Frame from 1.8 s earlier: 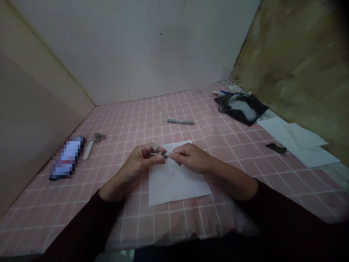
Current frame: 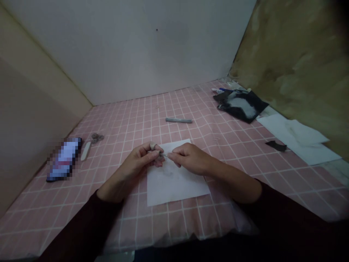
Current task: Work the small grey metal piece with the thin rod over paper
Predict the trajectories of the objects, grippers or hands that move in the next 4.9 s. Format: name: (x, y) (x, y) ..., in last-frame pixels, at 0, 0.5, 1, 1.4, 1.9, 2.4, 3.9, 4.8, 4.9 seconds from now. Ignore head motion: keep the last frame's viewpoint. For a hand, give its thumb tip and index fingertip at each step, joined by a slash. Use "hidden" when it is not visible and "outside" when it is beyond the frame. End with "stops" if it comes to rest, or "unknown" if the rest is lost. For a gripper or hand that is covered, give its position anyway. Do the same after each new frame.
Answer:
small grey metal piece: (161, 154) (162, 155) (163, 156) (162, 156) (159, 155) (160, 156) (158, 163) (158, 155) (157, 154)
left hand: (161, 153)/(162, 152) (163, 156)/(162, 154) (163, 157)/(165, 155) (162, 154)/(165, 156) (158, 154)/(162, 157) (159, 155)/(162, 155) (159, 158)/(162, 168) (157, 155)/(160, 153) (157, 154)/(159, 152)
right hand: (168, 155)/(180, 165) (167, 156)/(179, 167) (171, 157)/(185, 165) (169, 157)/(183, 165) (174, 155)/(190, 164) (170, 156)/(184, 166) (172, 162)/(188, 168) (168, 156)/(184, 169) (169, 157)/(185, 169)

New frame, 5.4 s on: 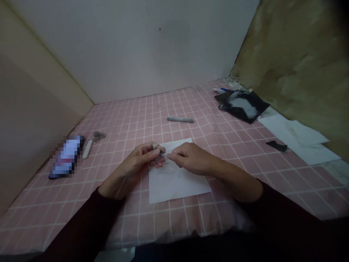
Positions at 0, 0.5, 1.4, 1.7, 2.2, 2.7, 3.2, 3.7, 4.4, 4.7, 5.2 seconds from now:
small grey metal piece: (161, 154) (161, 156) (162, 153) (160, 152) (156, 147) (160, 151) (159, 151) (163, 151) stops
thin rod: (166, 156) (173, 155) (167, 155) (168, 154) (163, 153) stops
left hand: (161, 152)/(163, 152) (161, 153)/(164, 159) (162, 154)/(161, 150) (159, 151)/(160, 150) (159, 152)/(157, 147) (159, 151)/(159, 151) (159, 148)/(158, 154) (162, 149)/(162, 150) (161, 147)/(160, 156) (162, 149)/(162, 148) (166, 154)/(162, 147)

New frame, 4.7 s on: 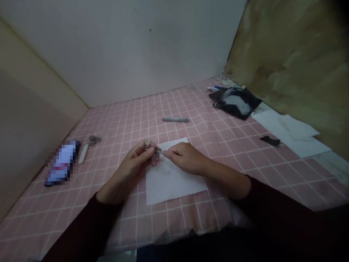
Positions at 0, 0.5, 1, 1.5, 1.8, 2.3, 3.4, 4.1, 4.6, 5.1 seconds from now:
right hand: (164, 153)/(177, 161) (161, 153)/(176, 164) (161, 158)/(165, 168) (167, 159)/(170, 166) (168, 156)/(173, 163) (165, 157)/(171, 162) (165, 158)/(170, 164) (167, 157)/(170, 162) (163, 158)/(167, 166) (161, 159)/(165, 166)

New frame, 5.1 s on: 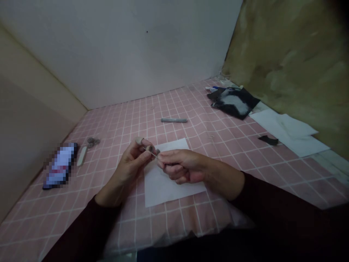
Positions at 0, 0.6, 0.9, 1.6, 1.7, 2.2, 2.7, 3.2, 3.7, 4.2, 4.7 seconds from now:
small grey metal piece: (150, 149) (150, 150) (153, 152) (153, 153) (154, 152) (155, 152) (152, 152) (154, 152) (154, 152) (147, 154) (143, 154)
left hand: (152, 151)/(151, 147) (153, 151)/(151, 147) (152, 148)/(155, 153) (152, 146)/(155, 152) (153, 148)/(154, 152) (157, 156)/(155, 150) (152, 149)/(155, 155) (155, 150)/(154, 155) (154, 153)/(156, 153) (147, 150)/(145, 159) (144, 152)/(144, 155)
right hand: (159, 160)/(164, 167) (159, 160)/(163, 166) (163, 158)/(167, 164) (162, 158)/(167, 164) (162, 160)/(166, 167) (163, 158)/(165, 166) (164, 157)/(168, 161) (164, 158)/(168, 164) (161, 159)/(166, 167) (160, 155)/(162, 157) (164, 157)/(152, 152)

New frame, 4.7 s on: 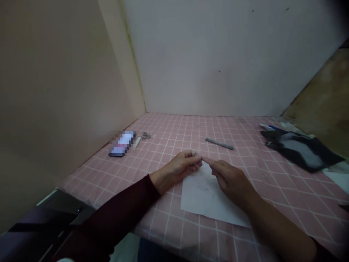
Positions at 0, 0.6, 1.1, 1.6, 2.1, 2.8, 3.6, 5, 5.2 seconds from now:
small grey metal piece: (200, 159) (202, 161) (202, 160) (204, 165) (205, 165) (205, 168) (204, 164) (209, 165) (209, 163)
thin rod: (204, 160) (208, 167) (207, 165) (209, 166) (209, 169) (209, 169) (209, 170) (211, 168) (211, 165)
left hand: (204, 157)/(199, 160) (209, 165)/(203, 160) (208, 165)/(202, 160) (209, 165)/(204, 167) (210, 167)/(205, 166) (209, 165)/(203, 171) (210, 169)/(206, 163) (211, 163)/(210, 164) (210, 161)/(208, 165)
right hand: (215, 170)/(202, 161) (208, 166)/(206, 175) (205, 163)/(206, 174) (208, 169)/(218, 178) (208, 170)/(219, 181) (208, 170)/(217, 178) (210, 171)/(220, 184) (213, 169)/(222, 181) (213, 169)/(222, 179)

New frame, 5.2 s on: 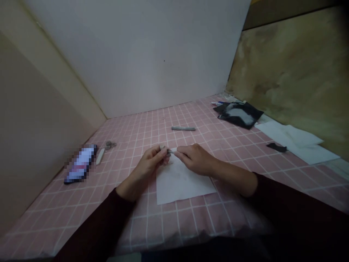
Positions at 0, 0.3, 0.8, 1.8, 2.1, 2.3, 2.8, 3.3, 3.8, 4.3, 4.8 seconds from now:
left hand: (168, 150)/(170, 154) (170, 153)/(169, 148) (168, 150)/(168, 146) (166, 147)/(169, 152) (167, 148)/(169, 149) (170, 151)/(169, 148) (169, 150)/(167, 157) (169, 150)/(171, 153) (164, 147)/(166, 148) (166, 149)/(166, 147) (169, 149)/(169, 154)

